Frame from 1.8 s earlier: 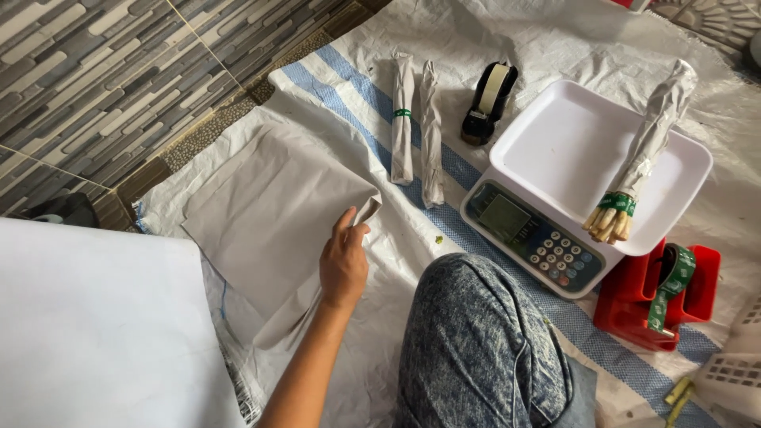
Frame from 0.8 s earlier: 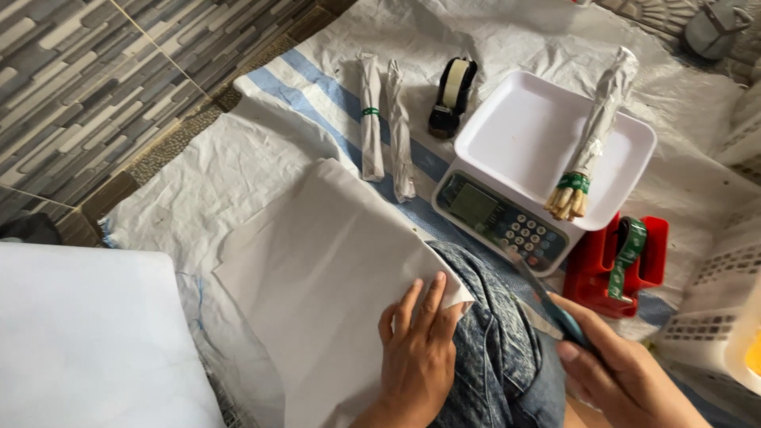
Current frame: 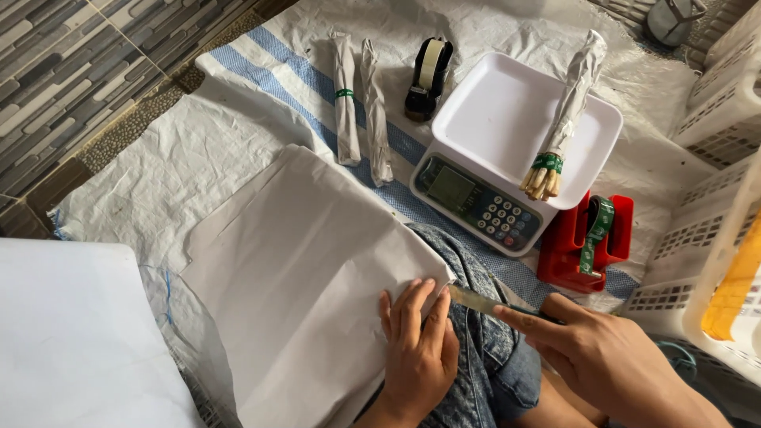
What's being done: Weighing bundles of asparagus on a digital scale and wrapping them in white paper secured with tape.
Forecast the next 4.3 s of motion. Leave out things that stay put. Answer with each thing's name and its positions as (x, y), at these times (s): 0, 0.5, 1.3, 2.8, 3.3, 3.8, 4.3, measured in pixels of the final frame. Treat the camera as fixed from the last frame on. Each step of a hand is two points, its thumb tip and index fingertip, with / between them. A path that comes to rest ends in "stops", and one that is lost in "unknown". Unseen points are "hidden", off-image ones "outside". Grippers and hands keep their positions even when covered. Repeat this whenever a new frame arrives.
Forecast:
teal utility knife: (509, 311) (509, 298) (500, 287) (435, 232) (419, 222) (402, 204) (370, 177)
right hand: (539, 342)/(496, 309) (556, 334)/(498, 292) (523, 317)/(491, 280) (454, 247)/(424, 228) (435, 234)/(406, 214) (423, 218)/(396, 202) (384, 188)/(361, 177)

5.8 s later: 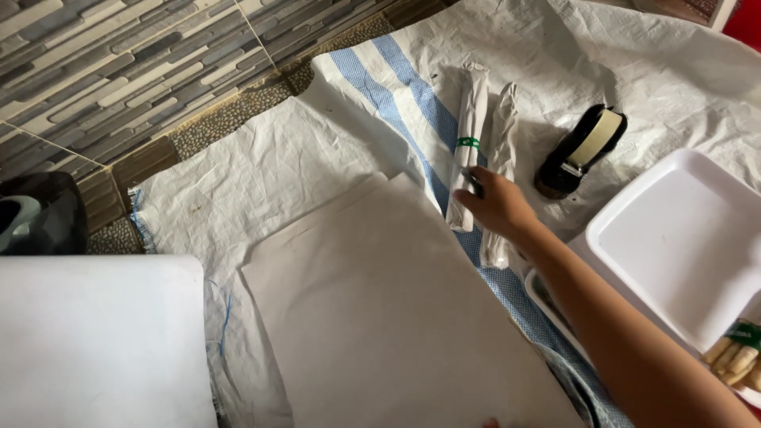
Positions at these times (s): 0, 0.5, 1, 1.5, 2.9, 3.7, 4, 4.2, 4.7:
teal utility knife: (473, 183) (593, 368) outside (659, 421) outside (624, 426) (621, 420) (612, 419) (611, 421)
white wrapping paper sheet: hidden (408, 338) outside (448, 405) (439, 400) (418, 372) stops
right hand: (455, 195)/(462, 176) (564, 379)/(555, 366) outside outside/(629, 394) outside outside/(600, 409) outside/(598, 401) outside/(591, 401) outside/(593, 401)

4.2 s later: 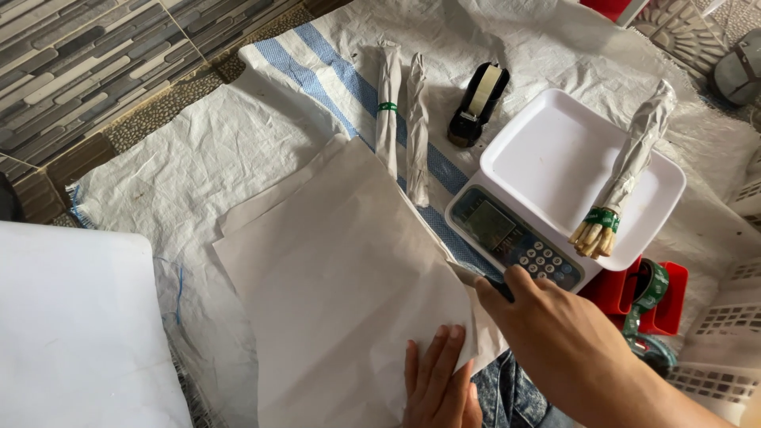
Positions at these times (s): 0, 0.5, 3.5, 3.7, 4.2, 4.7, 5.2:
teal utility knife: (497, 287) (496, 288) (499, 196) (552, 319) (590, 354) (515, 326) (679, 385)
white wrapping paper sheet: (351, 291) (351, 292) hidden (371, 294) (419, 315) (399, 294) (495, 292)
white paper sheet: hidden hidden hidden hidden (364, 305) (283, 335) (168, 224)
right hand: (522, 332)/(482, 277) (516, 331)/(484, 277) (501, 213)/(504, 184) (556, 344)/(558, 307) (569, 365)/(570, 358) (486, 338)/(485, 343) (656, 348)/(654, 356)

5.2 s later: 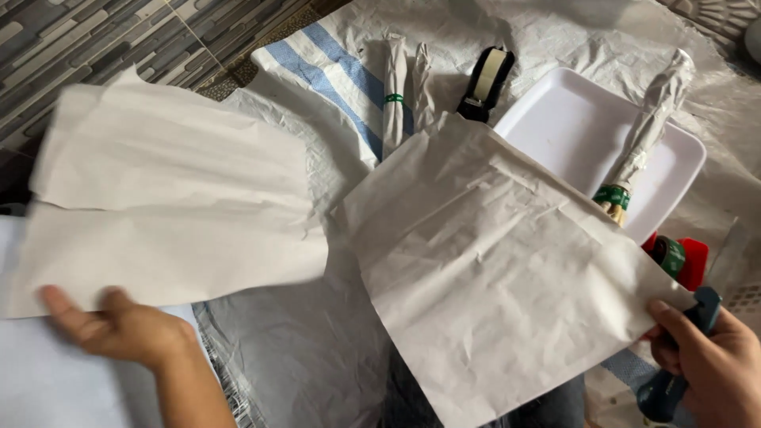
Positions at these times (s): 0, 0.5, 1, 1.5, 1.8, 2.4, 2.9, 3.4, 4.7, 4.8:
teal utility knife: (690, 339) (677, 354) (638, 347) (544, 388) (549, 394) (532, 372) (529, 370) (528, 374) (518, 409) (520, 404)
white wrapping paper sheet: (499, 262) (493, 267) (357, 199) (396, 219) (395, 220) (378, 244) (410, 254) (405, 253) (428, 261) (428, 261)
white paper sheet: (172, 196) (283, 178) stops
left hand: (117, 299)/(43, 291) (350, 235)/(360, 233) (299, 232)/(314, 233) (311, 250)/(308, 250) (310, 256)/(307, 256) (271, 297)/(274, 287) (490, 340)/(497, 343) (493, 323)/(494, 326) (508, 358)/(519, 355) (508, 361)/(521, 355)
right hand: (664, 304)/(663, 313) (651, 317)/(654, 328) (640, 374)/(641, 317) (547, 418)/(525, 355) (548, 418)/(535, 353) (527, 388)/(522, 317) (521, 399)/(530, 330) (518, 397)/(526, 328) outside/(491, 417) (530, 422)/(495, 411)

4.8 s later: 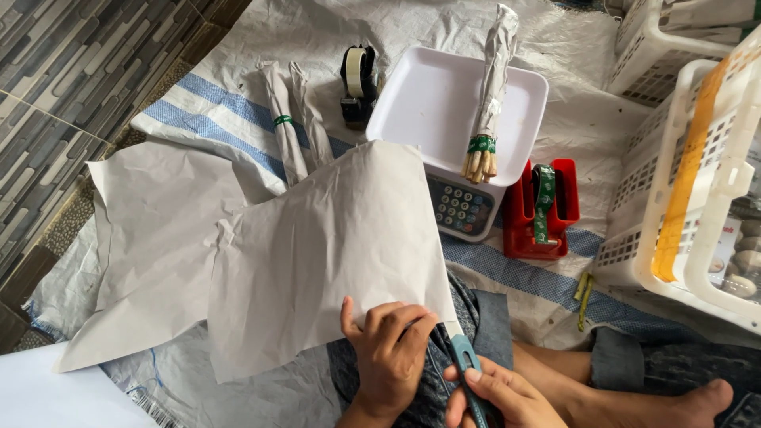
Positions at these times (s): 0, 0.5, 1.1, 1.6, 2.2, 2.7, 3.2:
teal utility knife: (465, 359) (469, 356) (468, 345) (475, 332) (479, 274) (474, 187) (497, 213)
white wrapping paper sheet: (333, 262) (335, 257) (336, 254) (337, 250) (340, 249) (347, 245) (346, 237)
right hand: (476, 372)/(446, 374) (479, 363)/(450, 368) (472, 340)/(447, 350) (472, 321)/(449, 331) (470, 254)/(456, 263) (465, 167)/(452, 175) (480, 220)/(482, 226)

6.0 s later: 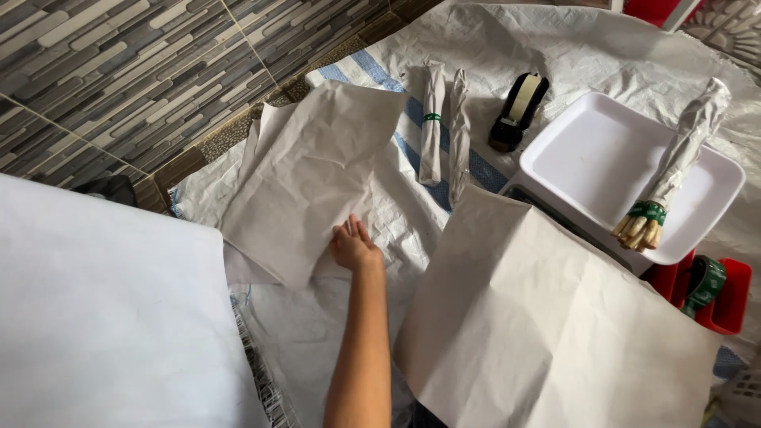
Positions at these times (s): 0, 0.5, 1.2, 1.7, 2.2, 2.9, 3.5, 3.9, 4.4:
white wrapping paper sheet: hidden (551, 337) (552, 347) (528, 328) (522, 309) (513, 304) (503, 288) stops
white paper sheet: (315, 178) (343, 173) stops
thick paper-wrapped asparagus bundle with green tape: (675, 165) (675, 165) (675, 165) (691, 156) (524, 272) (495, 334) (477, 330) (463, 336) (471, 344)
left hand: (333, 228)/(335, 230) (414, 260)/(429, 262) (421, 285)/(414, 298) (398, 258)/(399, 269) (398, 219)/(403, 222) (357, 272)/(353, 276) (344, 273)/(341, 283) (336, 277)/(339, 281) (331, 279)/(332, 267)

